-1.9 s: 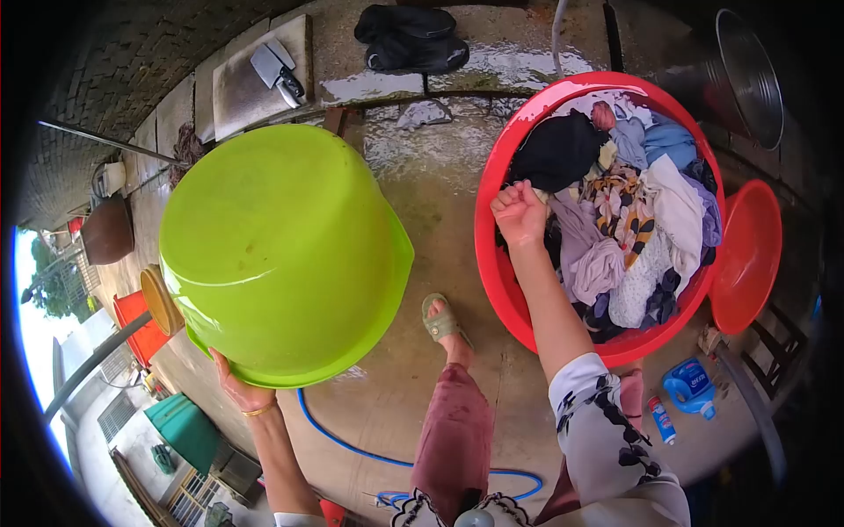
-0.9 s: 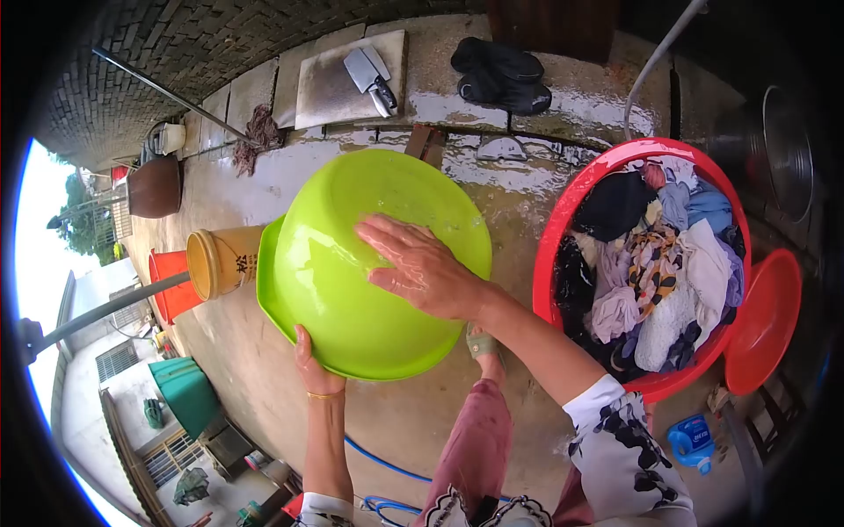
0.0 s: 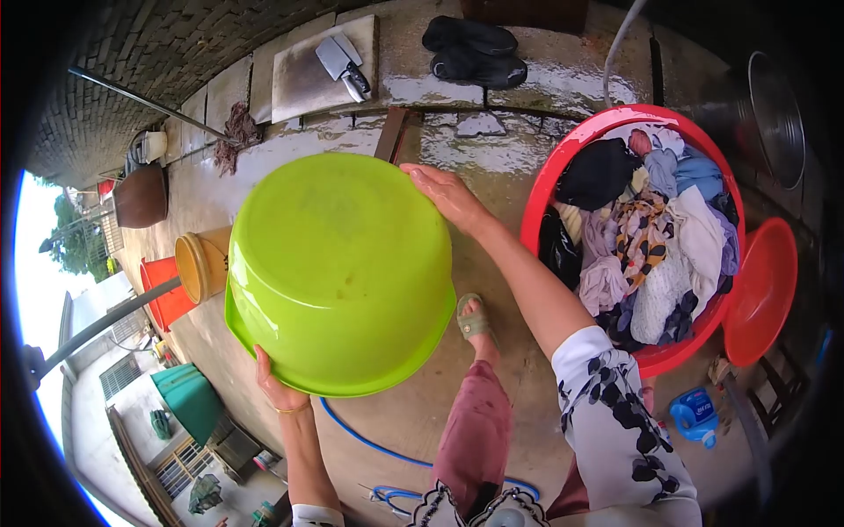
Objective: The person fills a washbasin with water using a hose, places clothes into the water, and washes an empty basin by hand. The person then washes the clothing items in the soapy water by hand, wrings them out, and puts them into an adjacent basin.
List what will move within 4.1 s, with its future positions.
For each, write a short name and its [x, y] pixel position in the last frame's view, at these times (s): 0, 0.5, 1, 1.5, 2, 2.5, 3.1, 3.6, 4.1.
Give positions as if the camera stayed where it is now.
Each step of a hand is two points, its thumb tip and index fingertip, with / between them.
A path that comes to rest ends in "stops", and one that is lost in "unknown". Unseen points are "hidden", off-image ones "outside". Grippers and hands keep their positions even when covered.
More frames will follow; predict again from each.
lime green plastic basin: [340, 273] [337, 284] [366, 290] [389, 289] [394, 277] [374, 266] [379, 274] [347, 293] [389, 307]
left hand: [256, 346]/[270, 324] [260, 352]/[272, 335] [284, 351]/[298, 335] [317, 335]/[328, 323] [319, 327]/[332, 312] [300, 324]/[311, 309] [320, 317]/[331, 303] [315, 336]/[319, 326] [425, 357]/[416, 356]
right hand: [416, 172]/[403, 169] [407, 226]/[405, 208] [488, 231]/[474, 229] [562, 212]/[557, 214] [475, 233]/[461, 243] [508, 228]/[494, 229] [564, 216]/[559, 217] [546, 283]/[535, 277] [613, 356]/[606, 358]

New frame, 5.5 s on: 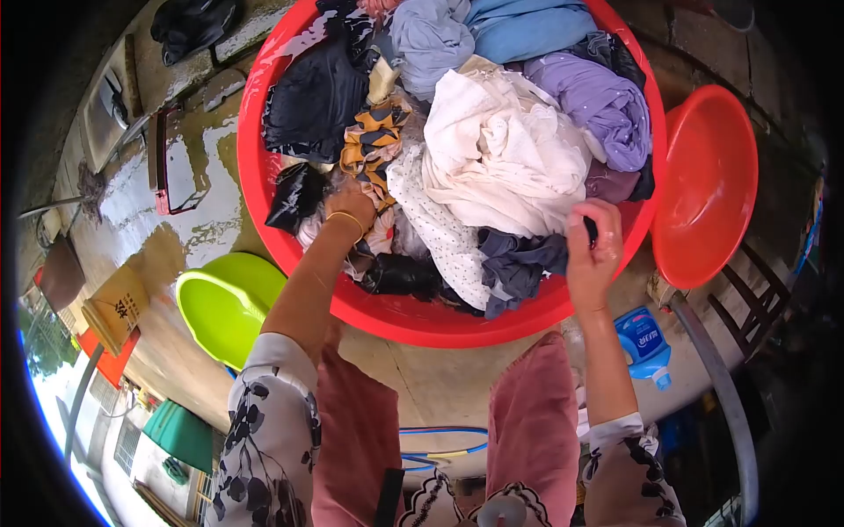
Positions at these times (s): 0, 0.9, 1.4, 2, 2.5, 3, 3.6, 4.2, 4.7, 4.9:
plain white garment: [504, 152] [500, 162] [479, 123] [439, 149] stops
medium blue garment: [530, 26] [530, 26] [530, 26] [525, 19] [536, 81] [515, 52] [573, 49] stops
left hand: [366, 200]/[359, 200] [476, 212]/[463, 143] [418, 169]/[399, 172] [441, 21]/outside [471, 195]/[444, 113] [465, 147]/[446, 95] [446, 290]/[429, 220] [404, 229]/[388, 192] [325, 201]/[316, 188] [350, 222]/[340, 198]
right hand: [575, 217]/[577, 213] [528, 209]/[536, 190] [444, 147]/[448, 148] outside [503, 149]/[516, 149] [496, 98]/[499, 95] [543, 195]/[580, 155] [549, 203]/[552, 183] [584, 364]/[585, 360] [587, 386]/[590, 388]

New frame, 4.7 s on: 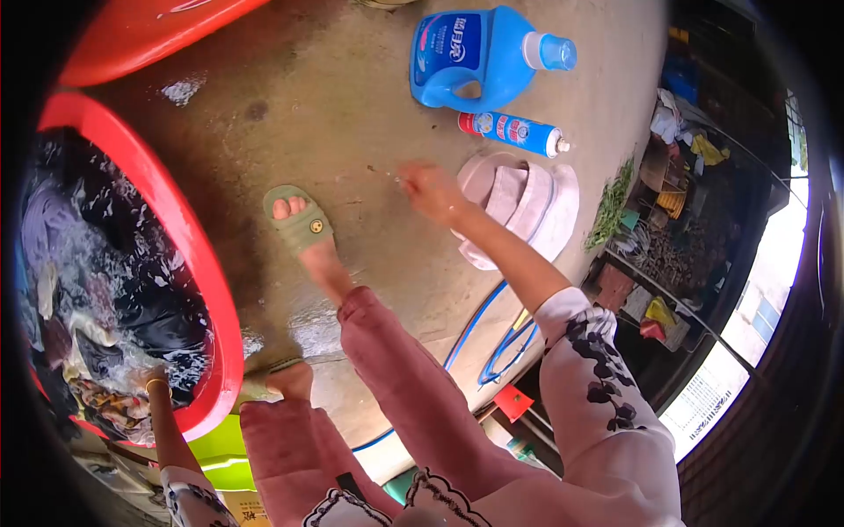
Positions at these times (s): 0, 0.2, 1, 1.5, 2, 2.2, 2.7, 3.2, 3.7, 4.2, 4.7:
pink plastic stool: [518, 207] [509, 215] [469, 275] [427, 295] [375, 319] [352, 329] stops
left hand: [155, 366]/[148, 365] [154, 373]/[141, 370] [171, 372]/[151, 366] [162, 364]/[134, 360] [155, 384]/[125, 375] [159, 420]/[138, 410] [197, 516]/[178, 514] [195, 391]/[151, 374] [162, 360]/[138, 346] [171, 418]/[131, 419] [144, 380]/[130, 372]
right hand: [407, 182]/[403, 177] [498, 165]/[510, 160] [479, 226]/[482, 242] [390, 275]/[394, 275] [372, 245]/[377, 239] [385, 215]/[386, 207] [137, 358]/[116, 302] [196, 352]/[171, 366] [148, 291]/[141, 279] [139, 357]/[130, 352] [159, 353]/[157, 354]

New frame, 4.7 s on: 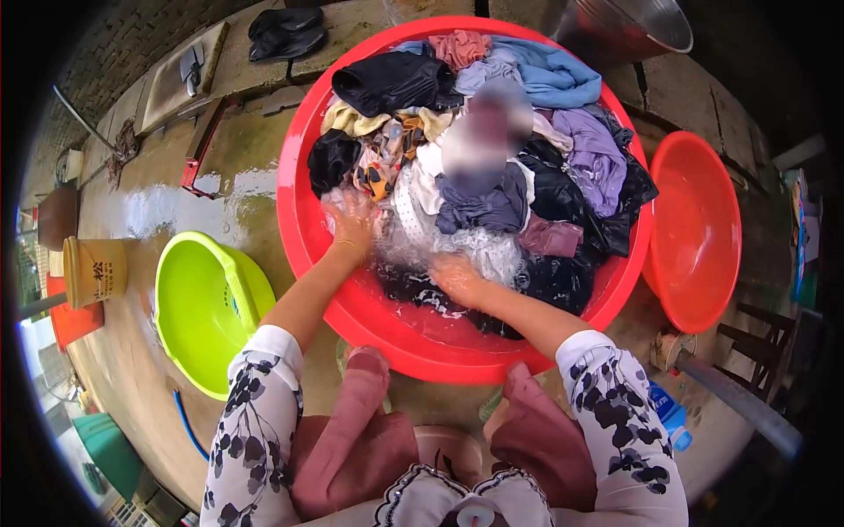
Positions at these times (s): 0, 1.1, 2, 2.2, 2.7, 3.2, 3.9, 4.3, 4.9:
plain white garment: [455, 161] [455, 161] [436, 243] [436, 321] [464, 289] [443, 254] [438, 347] [474, 413] [454, 357]
dark slate-blue garment: [483, 202] [599, 197] [609, 197] stops
left hand: [369, 229]/[372, 206] [428, 256]/[439, 232] [397, 195]/[434, 189] [410, 215]/[448, 210] [427, 333]/[431, 280] [418, 288]/[426, 266] [379, 361]/[389, 328] [345, 387]/[429, 365] [428, 346]/[454, 343]
right hand: [436, 275]/[428, 269] [629, 184]/[638, 158] [476, 298]/[470, 264] [480, 395]/[483, 348] [450, 320]/[444, 294] [458, 289]/[461, 286] [440, 404]/[443, 383] outside [437, 424]/[470, 408]

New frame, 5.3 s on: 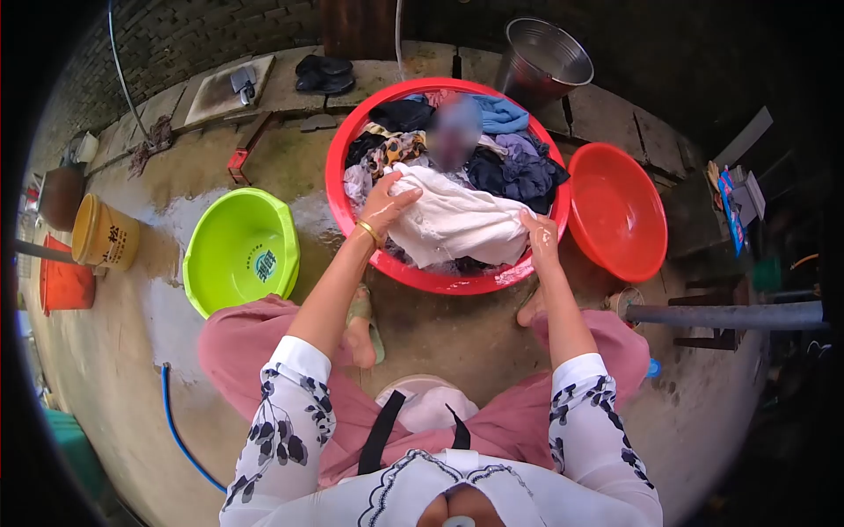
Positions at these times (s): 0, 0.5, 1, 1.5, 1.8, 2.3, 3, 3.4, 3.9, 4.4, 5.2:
plain white garment: [455, 221] [447, 213] [442, 207] [467, 216] [467, 197] [455, 206] [451, 216] [452, 208] [512, 193] [460, 217] [434, 238]
left hand: [416, 188]/[406, 177] [396, 164]/[375, 139] [430, 252]/[436, 235] [419, 187]/[417, 178] [433, 154]/[428, 152] [447, 250]/[449, 244] [412, 233]/[422, 227] [432, 241]/[432, 225] [455, 69]/[439, 81] [409, 164]/[415, 145] [409, 262]/[410, 262]
right hand: [522, 211]/[516, 215] [539, 198]/[543, 200] [468, 246]/[471, 240] [503, 219]/[500, 206] [534, 208]/[534, 203] [550, 223]/[545, 208] [435, 264]/[442, 258] [479, 230]/[478, 237] [652, 108]/[631, 100] [515, 185]/[516, 160] [442, 243]/[441, 235]

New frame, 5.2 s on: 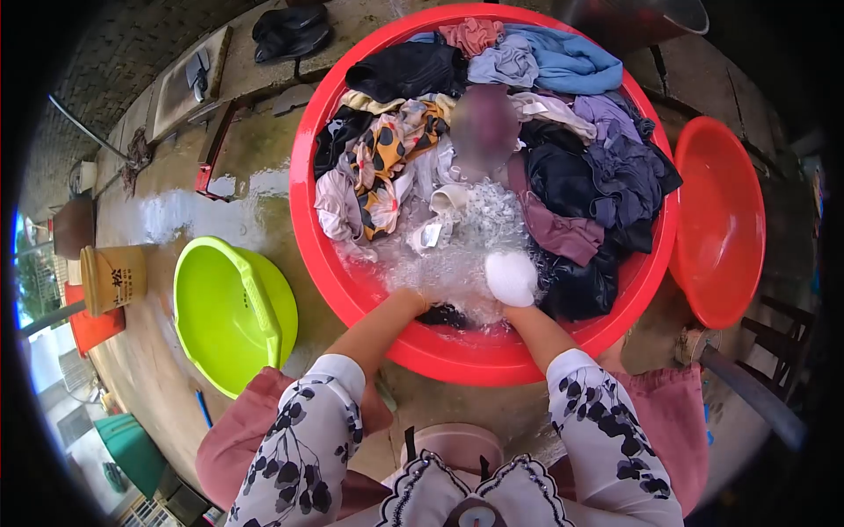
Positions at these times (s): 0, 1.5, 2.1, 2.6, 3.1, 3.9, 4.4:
small empty red basin: [719, 221] [719, 221] [719, 221] [719, 221] [719, 221] [732, 229] [787, 260]
plain white garment: [475, 263] [475, 296] [464, 241] hidden hidden [466, 357] [439, 386]
left hand: [438, 303]/[441, 296] outside [359, 468]/[355, 432] [360, 455]/[280, 395] [436, 493]/[370, 393] [434, 353]/[413, 292] [392, 394]/[388, 345]
right hand: [485, 276]/[485, 261] [477, 331]/[473, 307] [466, 286]/[466, 278] unknown

